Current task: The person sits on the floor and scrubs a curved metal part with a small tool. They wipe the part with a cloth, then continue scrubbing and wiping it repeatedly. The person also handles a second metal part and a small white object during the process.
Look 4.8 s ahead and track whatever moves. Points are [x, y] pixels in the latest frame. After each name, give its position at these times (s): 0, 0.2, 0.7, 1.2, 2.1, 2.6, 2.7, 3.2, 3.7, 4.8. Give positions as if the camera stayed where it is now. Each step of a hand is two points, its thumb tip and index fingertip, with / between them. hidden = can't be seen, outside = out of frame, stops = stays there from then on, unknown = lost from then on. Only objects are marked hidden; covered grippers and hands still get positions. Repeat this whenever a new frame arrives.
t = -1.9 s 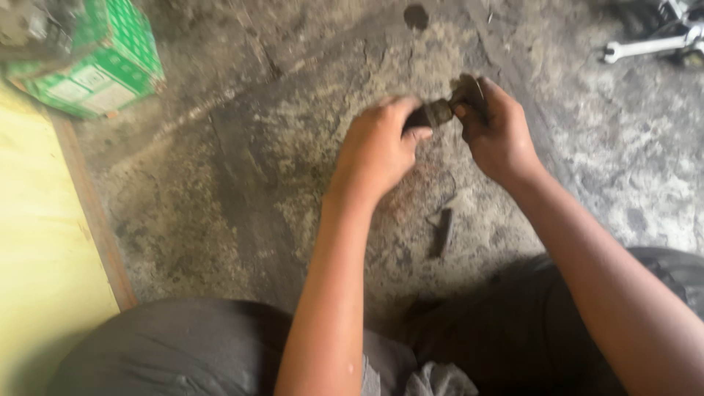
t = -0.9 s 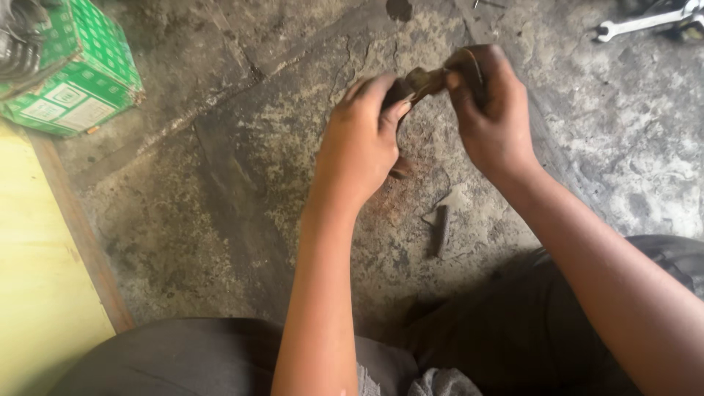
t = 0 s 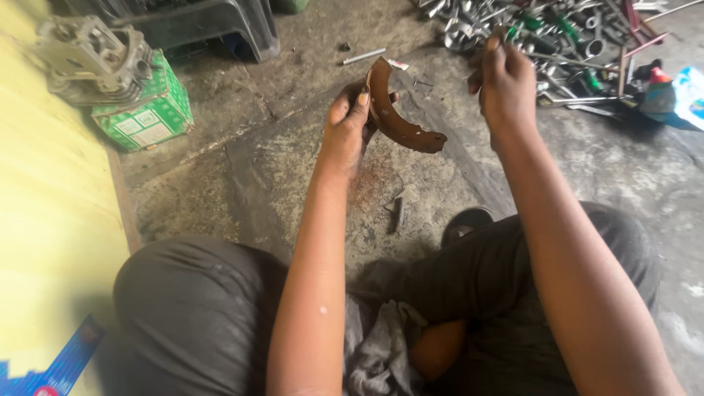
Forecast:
rusty curved brake shoe: [393, 122] [399, 114] [354, 107] [362, 107] [364, 116] [374, 147] [374, 146] [378, 141] [382, 90] [390, 141]
flat metal scraper strip: [495, 49] [519, 39] [446, 145] [429, 128] [423, 133] [432, 140] [431, 141] [435, 147] [507, 140] [438, 167]
left hand: [367, 89]/[382, 81] [373, 79]/[389, 71] [324, 93]/[333, 83] [336, 92]/[344, 81] [341, 93]/[358, 81] [352, 130]/[358, 133] [351, 129]/[357, 132] [351, 124]/[359, 127] [338, 85]/[354, 80] [365, 134]/[377, 119]
right hand: [491, 44]/[475, 63] [515, 33]/[491, 53] [447, 101]/[426, 117] [434, 86]/[402, 102] [418, 96]/[398, 122] [415, 103]/[403, 130] [414, 103]/[403, 130] [442, 104]/[417, 126] [567, 98]/[509, 97] [429, 138]/[415, 144]

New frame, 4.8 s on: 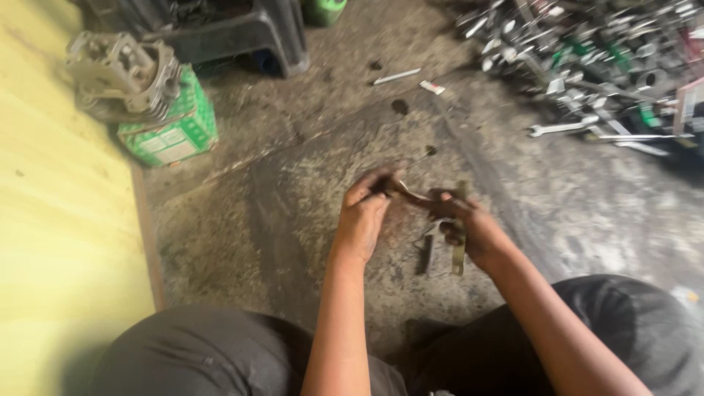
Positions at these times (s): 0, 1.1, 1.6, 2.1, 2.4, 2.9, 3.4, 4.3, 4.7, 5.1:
rusty curved brake shoe: [407, 195] [373, 203] [354, 215] [375, 218] [365, 213] [370, 223] [373, 237] stops
flat metal scraper strip: [460, 227] [429, 198] [458, 176] [447, 195] [410, 222] [387, 231] [396, 234] [395, 226] [403, 218] [398, 234]
left hand: [380, 191]/[394, 173] [359, 207]/[352, 210] [348, 239]/[328, 205] [355, 199]/[358, 177] [353, 229]/[362, 192] [357, 228]/[371, 196] [353, 238]/[376, 199] stops
right hand: [450, 195]/[434, 197] [416, 202]/[421, 188] [449, 181]/[455, 157] [440, 208]/[423, 190] [412, 226]/[400, 219] [382, 238]/[377, 228] [390, 243]/[387, 235] [391, 229]/[389, 224] [394, 231]/[392, 227] [396, 236]/[393, 234]

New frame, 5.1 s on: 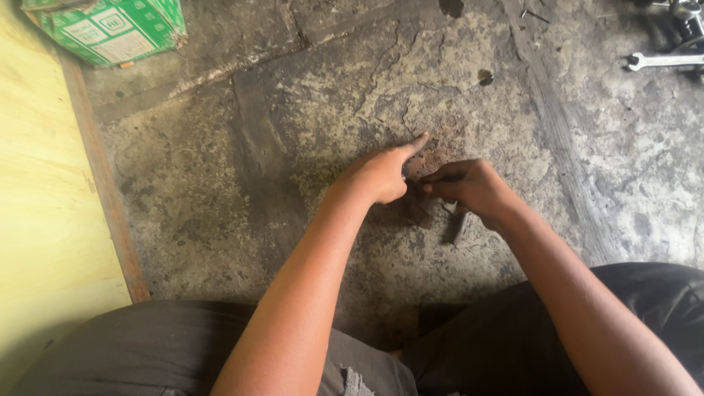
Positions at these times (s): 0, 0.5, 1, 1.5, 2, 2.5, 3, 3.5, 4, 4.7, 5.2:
flat metal scraper strip: [438, 181] [450, 162] [439, 185] [434, 182] [435, 168] [431, 176] [432, 178] [438, 163] [449, 156] [439, 176] [445, 158]
left hand: [384, 185]/[424, 134] [398, 212]/[420, 136] [398, 210]/[421, 138] [392, 204]/[422, 138] [384, 197]/[423, 137] [394, 207]/[425, 139] [394, 205]/[423, 137] [385, 197]/[424, 137] [408, 212]/[424, 134] [409, 212]/[425, 134] [403, 214]/[423, 136]
right hand: [436, 185]/[430, 180] [436, 179]/[432, 171] [435, 184]/[431, 180] [428, 188]/[423, 183] [425, 183]/[419, 178] [424, 185]/[418, 177] [423, 184]/[421, 177] [427, 181]/[425, 175] [432, 175]/[429, 166] [428, 187]/[426, 180] [431, 171]/[432, 166]

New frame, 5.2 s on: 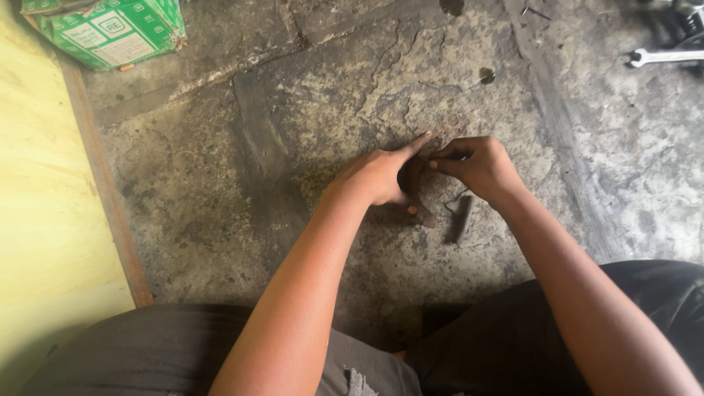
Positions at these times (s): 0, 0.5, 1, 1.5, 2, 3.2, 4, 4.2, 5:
flat metal scraper strip: [449, 156] [452, 155] [449, 158] [453, 158] [466, 150] [454, 157] [455, 151] [457, 144] [458, 146]
right hand: [435, 170]/[435, 165] [440, 162]/[441, 155] [441, 164]/[441, 159] [444, 164]/[446, 160] [446, 162]/[448, 158] [440, 163]/[442, 155] [437, 159]/[438, 150] [442, 159]/[443, 151] [444, 156]/[446, 150]

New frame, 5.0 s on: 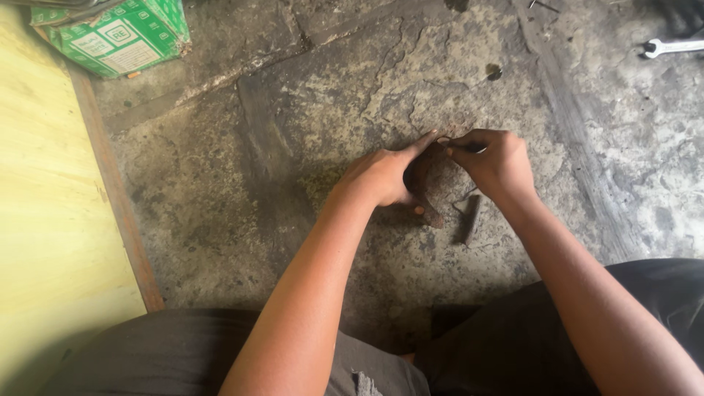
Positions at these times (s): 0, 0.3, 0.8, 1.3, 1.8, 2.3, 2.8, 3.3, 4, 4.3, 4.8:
flat metal scraper strip: [464, 147] [462, 152] [462, 150] [463, 153] [463, 153] [463, 154] [459, 149] [478, 134] [497, 114] [485, 149] [457, 156]
left hand: [414, 215]/[433, 134] [411, 213]/[432, 133] [414, 214]/[433, 133] [414, 213]/[433, 132] [415, 215]/[433, 134] [418, 218]/[434, 134] [421, 215]/[433, 131] [427, 215]/[430, 132] [419, 221]/[430, 141] [394, 196]/[433, 141] [391, 193]/[430, 138]
right hand: [450, 158]/[452, 151] [446, 158]/[449, 150] [447, 158]/[450, 150] [449, 157]/[451, 152] [447, 159]/[451, 152] [450, 158]/[451, 150] [450, 153]/[451, 142] [462, 138]/[471, 131] [484, 119]/[486, 119] [475, 158]/[471, 153] [441, 173]/[441, 167]

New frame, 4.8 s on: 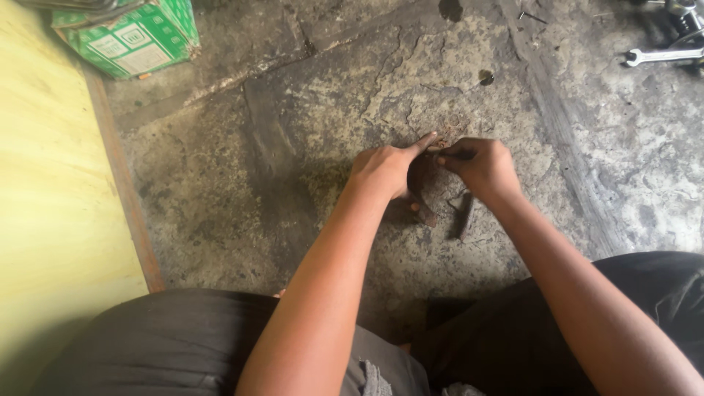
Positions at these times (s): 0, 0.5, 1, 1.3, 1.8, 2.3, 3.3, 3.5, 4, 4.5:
flat metal scraper strip: [454, 154] [456, 147] [450, 157] [447, 164] [448, 162] [454, 161] [445, 177] [452, 175] [465, 168] [440, 176]
left hand: [391, 190]/[429, 137] [389, 179]/[433, 135] [391, 177]/[431, 137] [400, 189]/[433, 136] [407, 191]/[436, 136] [395, 185]/[431, 140] [415, 203]/[435, 136] [412, 202]/[433, 134] [409, 199]/[435, 138] [401, 192]/[435, 139]
right hand: [439, 171]/[439, 165] [445, 158]/[448, 152] [439, 165]/[441, 158] [439, 170]/[434, 160] [441, 167]/[439, 157] [439, 171]/[435, 164] [450, 170]/[442, 161] [450, 175]/[443, 165] [444, 176]/[445, 166] [437, 172]/[433, 166]

